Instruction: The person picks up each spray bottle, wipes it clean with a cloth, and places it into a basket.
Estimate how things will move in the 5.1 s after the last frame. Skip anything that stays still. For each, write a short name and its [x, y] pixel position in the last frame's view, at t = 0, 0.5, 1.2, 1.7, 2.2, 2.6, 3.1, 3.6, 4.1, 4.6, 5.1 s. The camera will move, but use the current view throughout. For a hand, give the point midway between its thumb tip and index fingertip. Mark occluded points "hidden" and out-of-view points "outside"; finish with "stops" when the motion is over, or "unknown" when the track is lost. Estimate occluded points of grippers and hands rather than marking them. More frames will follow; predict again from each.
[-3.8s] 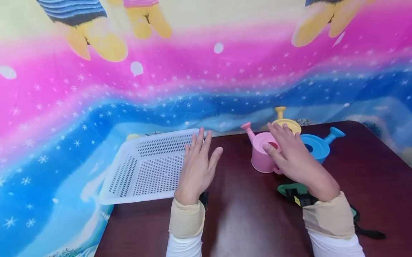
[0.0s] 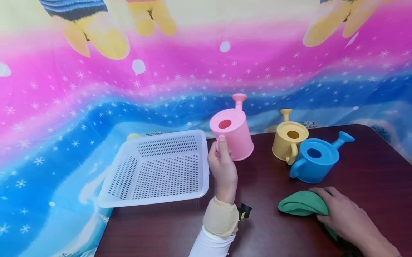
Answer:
pink watering can: [232, 133] [195, 128] [190, 128] [185, 127] [192, 128] [200, 129] [205, 130] [207, 130] [209, 130] [216, 131] [215, 131]
green cloth: [306, 204] [282, 189] [260, 136] [253, 136] [256, 136] [258, 132] [260, 132] [266, 129] [269, 128] [257, 131] [254, 130]
left hand: [228, 146] [191, 149] [183, 150] [178, 149] [181, 149] [189, 146] [195, 145] [197, 144] [200, 144] [206, 144] [207, 142]
right hand: [315, 205] [284, 188] [261, 135] [254, 138] [258, 136] [258, 131] [263, 119] [261, 128] [266, 127] [256, 123] [252, 129]

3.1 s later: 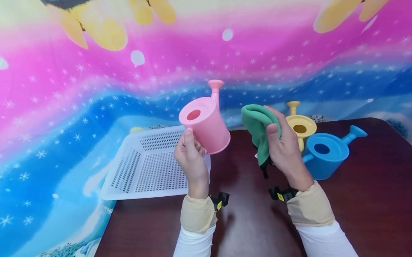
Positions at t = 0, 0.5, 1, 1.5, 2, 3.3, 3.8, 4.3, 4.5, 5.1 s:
pink watering can: [205, 125] [207, 125] [209, 125] [216, 126] [215, 126] [206, 121] [211, 122] [220, 125] [219, 125] [207, 122]
green cloth: [259, 128] [265, 125] [267, 124] [253, 128] [251, 127] [237, 137] [238, 136] [246, 130] [245, 130] [236, 139]
left hand: [195, 140] [196, 140] [199, 140] [206, 139] [207, 137] [202, 140] [211, 139] [220, 139] [218, 139] [200, 142]
right hand: [267, 113] [265, 123] [270, 122] [259, 117] [255, 123] [238, 136] [239, 135] [248, 127] [247, 127] [239, 136]

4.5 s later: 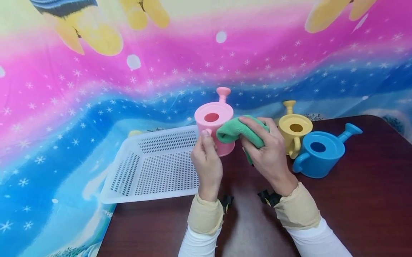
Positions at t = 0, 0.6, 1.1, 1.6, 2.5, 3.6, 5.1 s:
pink watering can: [214, 126] [203, 124] [201, 127] [209, 129] [219, 134] [209, 128] [220, 132]
green cloth: [240, 131] [232, 140] [237, 140] [244, 134] [252, 128] [248, 133] [257, 125]
left hand: [214, 140] [196, 143] [189, 146] [193, 145] [203, 143] [191, 147] [200, 149]
right hand: [242, 128] [234, 136] [237, 136] [244, 129] [254, 121] [249, 127] [258, 119]

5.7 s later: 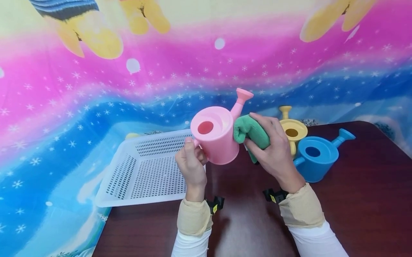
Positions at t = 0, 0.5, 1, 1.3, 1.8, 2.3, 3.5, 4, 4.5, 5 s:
pink watering can: [215, 134] [220, 136] [225, 137] [226, 137] [222, 135] [217, 133] [223, 140] [226, 145] stops
green cloth: [250, 131] [257, 131] [265, 125] [271, 123] [262, 127] [255, 136] [262, 136] [262, 135] [264, 133] [271, 129]
left hand: [196, 151] [200, 151] [205, 153] [205, 153] [201, 153] [196, 155] [200, 156] [201, 154] [203, 152] [202, 150]
right hand: [251, 129] [254, 126] [264, 120] [272, 117] [261, 123] [253, 131] [257, 131] [256, 128] [260, 125] [272, 119]

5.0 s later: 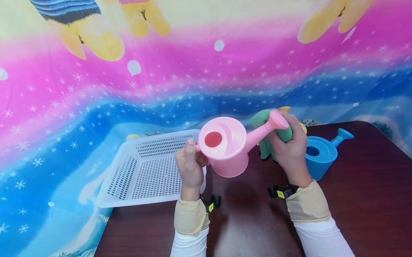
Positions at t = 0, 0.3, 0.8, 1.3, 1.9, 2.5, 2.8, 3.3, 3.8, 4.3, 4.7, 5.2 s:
pink watering can: [224, 146] [221, 144] [218, 141] [215, 138] [219, 137] [219, 139] [217, 141] [219, 144] [213, 142] [207, 139] [212, 138] [213, 136]
green cloth: [270, 128] [272, 128] [275, 126] [275, 124] [273, 124] [281, 121] [281, 121] [282, 122] [281, 121] [278, 122] [263, 129] [256, 134]
left hand: [203, 150] [201, 148] [197, 149] [194, 152] [198, 153] [199, 152] [194, 155] [194, 156] [188, 156] [186, 152] [190, 152] [193, 150]
right hand: [271, 119] [272, 118] [274, 117] [275, 116] [273, 118] [284, 114] [286, 116] [285, 116] [283, 115] [280, 117] [264, 123] [256, 130]

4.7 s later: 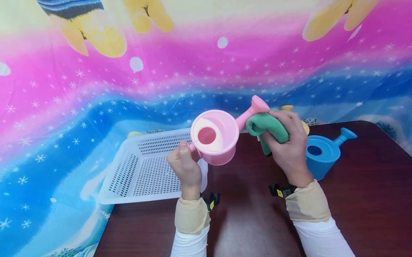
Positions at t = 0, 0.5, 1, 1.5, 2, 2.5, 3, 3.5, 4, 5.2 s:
pink watering can: [215, 136] [215, 134] [213, 137] [223, 143] [219, 143] [217, 143] [217, 141] [216, 140] [203, 132] [203, 125]
green cloth: [267, 128] [259, 133] [258, 137] [261, 136] [265, 134] [269, 132] [262, 137] [261, 137] [251, 139] [237, 144]
left hand: [193, 150] [195, 148] [191, 151] [197, 151] [193, 149] [193, 148] [191, 147] [188, 147] [178, 150] [195, 145]
right hand: [268, 122] [259, 128] [255, 132] [256, 131] [263, 126] [266, 123] [257, 132] [255, 133] [249, 136] [238, 141]

